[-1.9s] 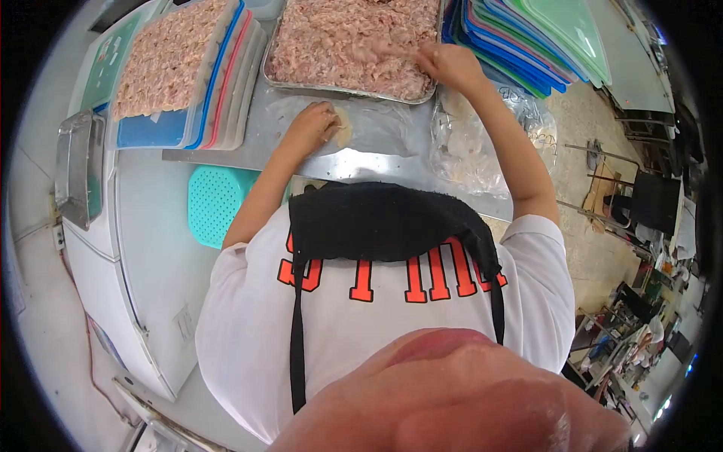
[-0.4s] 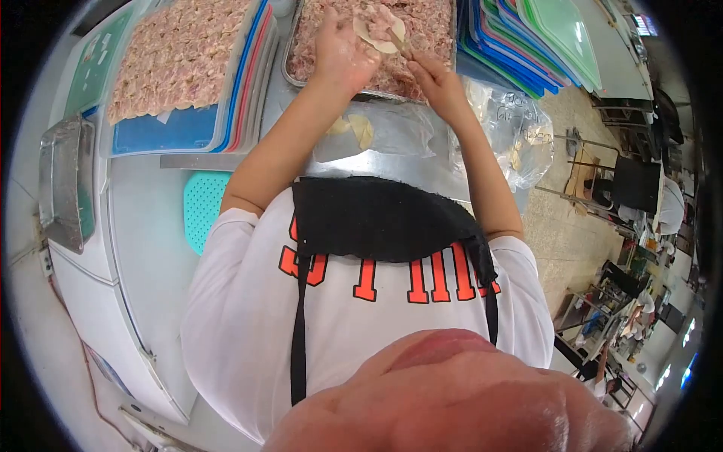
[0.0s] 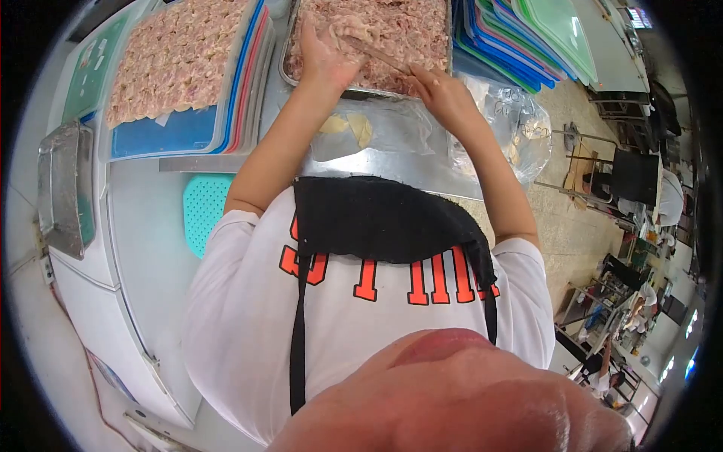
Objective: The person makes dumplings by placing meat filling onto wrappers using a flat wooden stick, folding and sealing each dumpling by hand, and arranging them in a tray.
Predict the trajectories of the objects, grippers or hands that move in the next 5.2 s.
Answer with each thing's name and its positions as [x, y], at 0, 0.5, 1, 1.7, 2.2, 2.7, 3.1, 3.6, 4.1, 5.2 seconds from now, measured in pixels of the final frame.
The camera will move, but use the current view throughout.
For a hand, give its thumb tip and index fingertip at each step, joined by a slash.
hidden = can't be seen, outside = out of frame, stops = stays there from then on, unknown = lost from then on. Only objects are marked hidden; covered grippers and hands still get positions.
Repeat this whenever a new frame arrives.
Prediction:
flat wooden stick: [378, 54] [424, 34] [414, 63] [408, 61] [424, 76] [400, 84] [408, 93] [430, 121] [419, 101] [409, 102]
round dumpling wrapper: [348, 32] [372, 26] [375, 53] [359, 57] [382, 70] [347, 66] [182, 97] [204, 113] stops
left hand: [309, 8]/[354, 6] [372, 19]/[372, 2] [388, 66]/[390, 43] [375, 68]/[363, 47] [404, 84]/[398, 60] [374, 87]/[366, 59] [190, 116]/[180, 89] [207, 129]/[203, 79] [207, 124]/[203, 67] [177, 107]/[176, 64]
right hand: [412, 77]/[413, 64] [453, 57]/[445, 51] [446, 75]/[440, 61] [442, 78]/[437, 67] [465, 94]/[453, 79] [440, 111]/[433, 90] [434, 136]/[424, 124] [437, 164]/[426, 152] [436, 142]/[424, 129] [430, 146]/[418, 135]

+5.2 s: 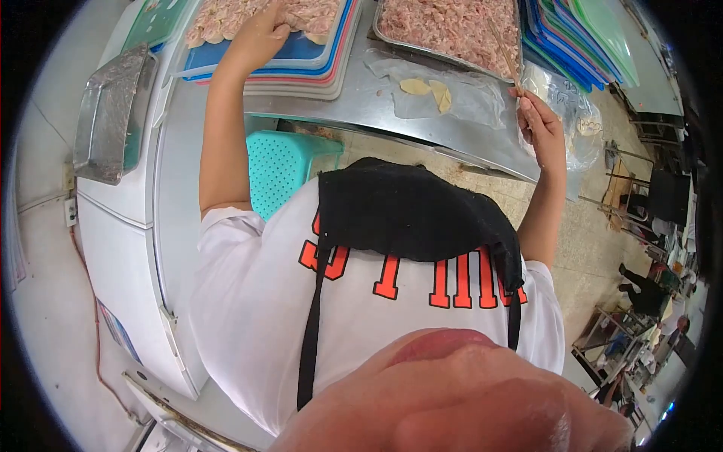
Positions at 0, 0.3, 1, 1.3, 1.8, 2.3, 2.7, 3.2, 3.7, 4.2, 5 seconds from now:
flat wooden stick: [506, 59] [517, 48] [513, 35] [519, 39] [511, 66] [498, 42] [496, 38] [504, 69] [473, 28] [474, 44] [488, 21]
round dumpling wrapper: [442, 95] [442, 95] [444, 94] [451, 86] [451, 93] [444, 82] [429, 49] [445, 63] [443, 55] [426, 38] [437, 17]
left hand: [283, 25]/outside [294, 28]/outside [444, 102]/[446, 94] [457, 92]/[451, 87] [430, 82]/[425, 75] [441, 80]/[440, 76] [415, 43]/[422, 43] [441, 48]/[440, 47] [431, 45]/[435, 41] [425, 32]/[423, 28] [431, 7]/[425, 0]
right hand: [523, 96]/[510, 89] [537, 81]/[524, 81] [526, 39]/[531, 48] [533, 46]/[538, 54] [527, 69]/[529, 75] [514, 51]/[513, 54] [514, 47]/[521, 54] [522, 72]/[527, 79] [486, 31]/[490, 32] [487, 46]/[488, 50] [501, 26]/[491, 31]

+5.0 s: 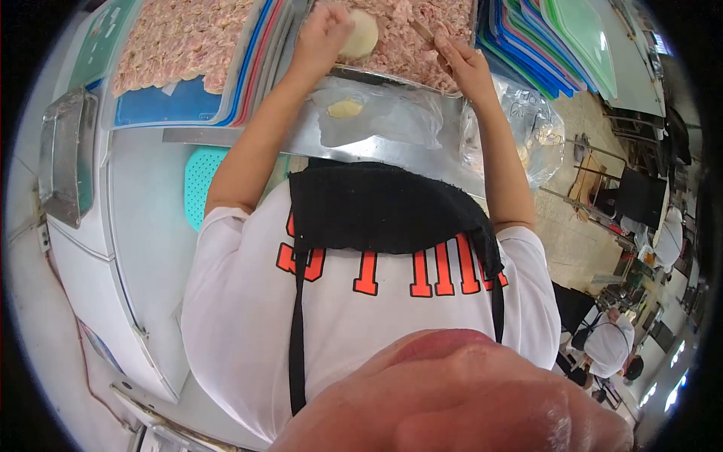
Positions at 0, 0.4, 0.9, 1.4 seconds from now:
flat wooden stick: [424, 33] [421, 33] [410, 28] [444, 71]
round dumpling wrapper: [358, 34] [376, 11] [365, 14] [337, 4]
left hand: [352, 23]/[347, 14] outside outside [344, 7]/outside
right hand: [438, 39]/[427, 43] [449, 49]/[451, 41] [448, 49]/[447, 37] [469, 80]/[480, 90]

